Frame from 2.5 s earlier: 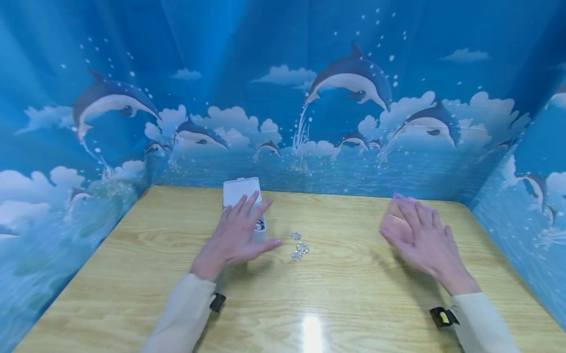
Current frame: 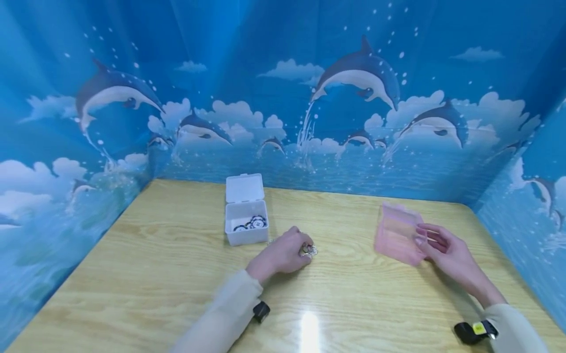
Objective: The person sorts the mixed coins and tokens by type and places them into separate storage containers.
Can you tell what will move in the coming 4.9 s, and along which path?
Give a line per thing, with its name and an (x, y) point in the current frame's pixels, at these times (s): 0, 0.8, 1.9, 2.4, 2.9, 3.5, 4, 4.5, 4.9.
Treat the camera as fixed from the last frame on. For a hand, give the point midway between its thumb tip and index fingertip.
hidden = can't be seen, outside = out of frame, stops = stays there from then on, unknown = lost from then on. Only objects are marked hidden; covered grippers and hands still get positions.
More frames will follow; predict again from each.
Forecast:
translucent pink plastic box: (400, 235) (398, 235) (392, 236) (390, 236) (389, 236) (381, 235) stops
silver coin: (309, 249) (315, 253) (314, 254) (316, 253) (321, 239) (337, 235) (349, 234) (363, 232) (369, 232)
left hand: (310, 252) (314, 257) (314, 260) (316, 258) (324, 243) (340, 239) (352, 237) (366, 235) (373, 236)
right hand: (418, 232) (417, 238) (413, 238) (413, 239) (412, 240) (401, 240) stops

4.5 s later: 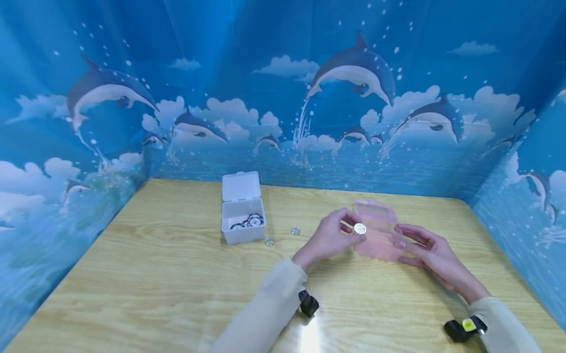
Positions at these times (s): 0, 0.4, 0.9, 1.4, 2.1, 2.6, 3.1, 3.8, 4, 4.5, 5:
left hand: (363, 232) (369, 233) (372, 233) (370, 233) (348, 225) (335, 233) (326, 246) (319, 251) stops

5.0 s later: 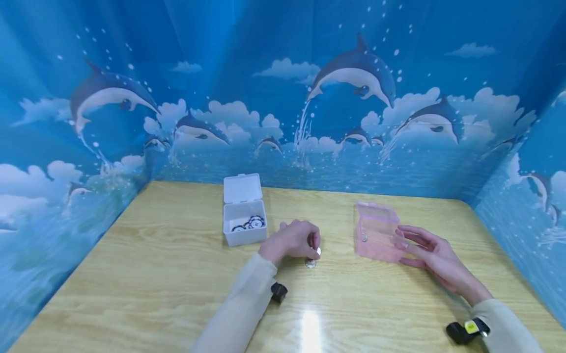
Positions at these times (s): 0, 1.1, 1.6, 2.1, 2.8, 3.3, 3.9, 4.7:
silver coin: (318, 251) (316, 251) (315, 253) (316, 251) (327, 237) (337, 236) (358, 233) (373, 232)
left hand: (317, 254) (318, 256) (316, 258) (317, 256) (330, 241) (340, 240) (362, 236) (376, 237)

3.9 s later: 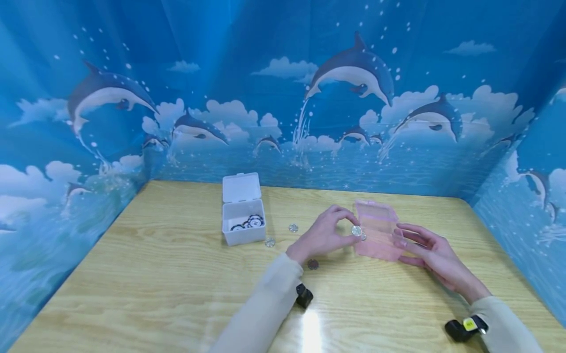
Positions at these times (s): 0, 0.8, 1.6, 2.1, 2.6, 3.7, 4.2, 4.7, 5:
silver coin: (357, 231) (371, 231) (367, 235) stops
left hand: (360, 235) (374, 235) (372, 235) (361, 232) (349, 235) (315, 266) stops

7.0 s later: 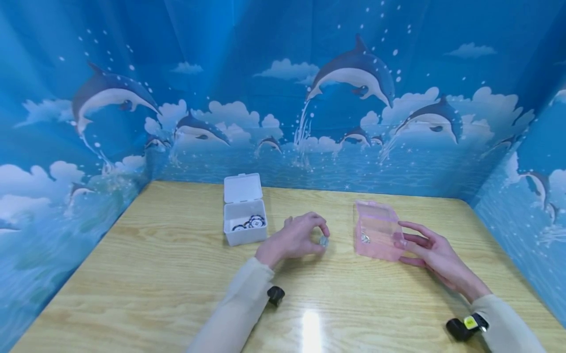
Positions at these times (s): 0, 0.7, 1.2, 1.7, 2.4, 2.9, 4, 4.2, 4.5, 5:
silver coin: (324, 241) (336, 238) (352, 234) (364, 232) (365, 238) stops
left hand: (326, 247) (339, 241) (355, 238) (368, 236) (372, 236) (370, 236) (342, 226) (333, 224) (322, 220) (311, 216)

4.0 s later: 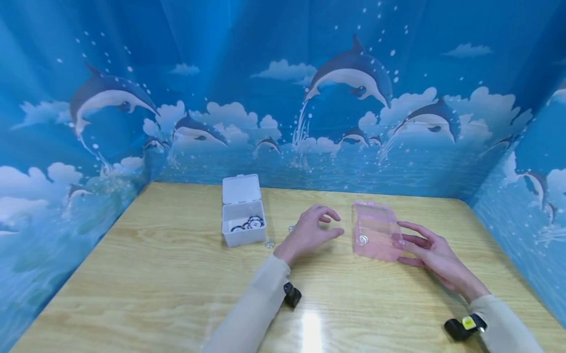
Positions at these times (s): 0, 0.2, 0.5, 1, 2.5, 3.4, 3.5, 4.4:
left hand: (341, 227) (331, 225) (320, 220) (310, 217) (295, 230) stops

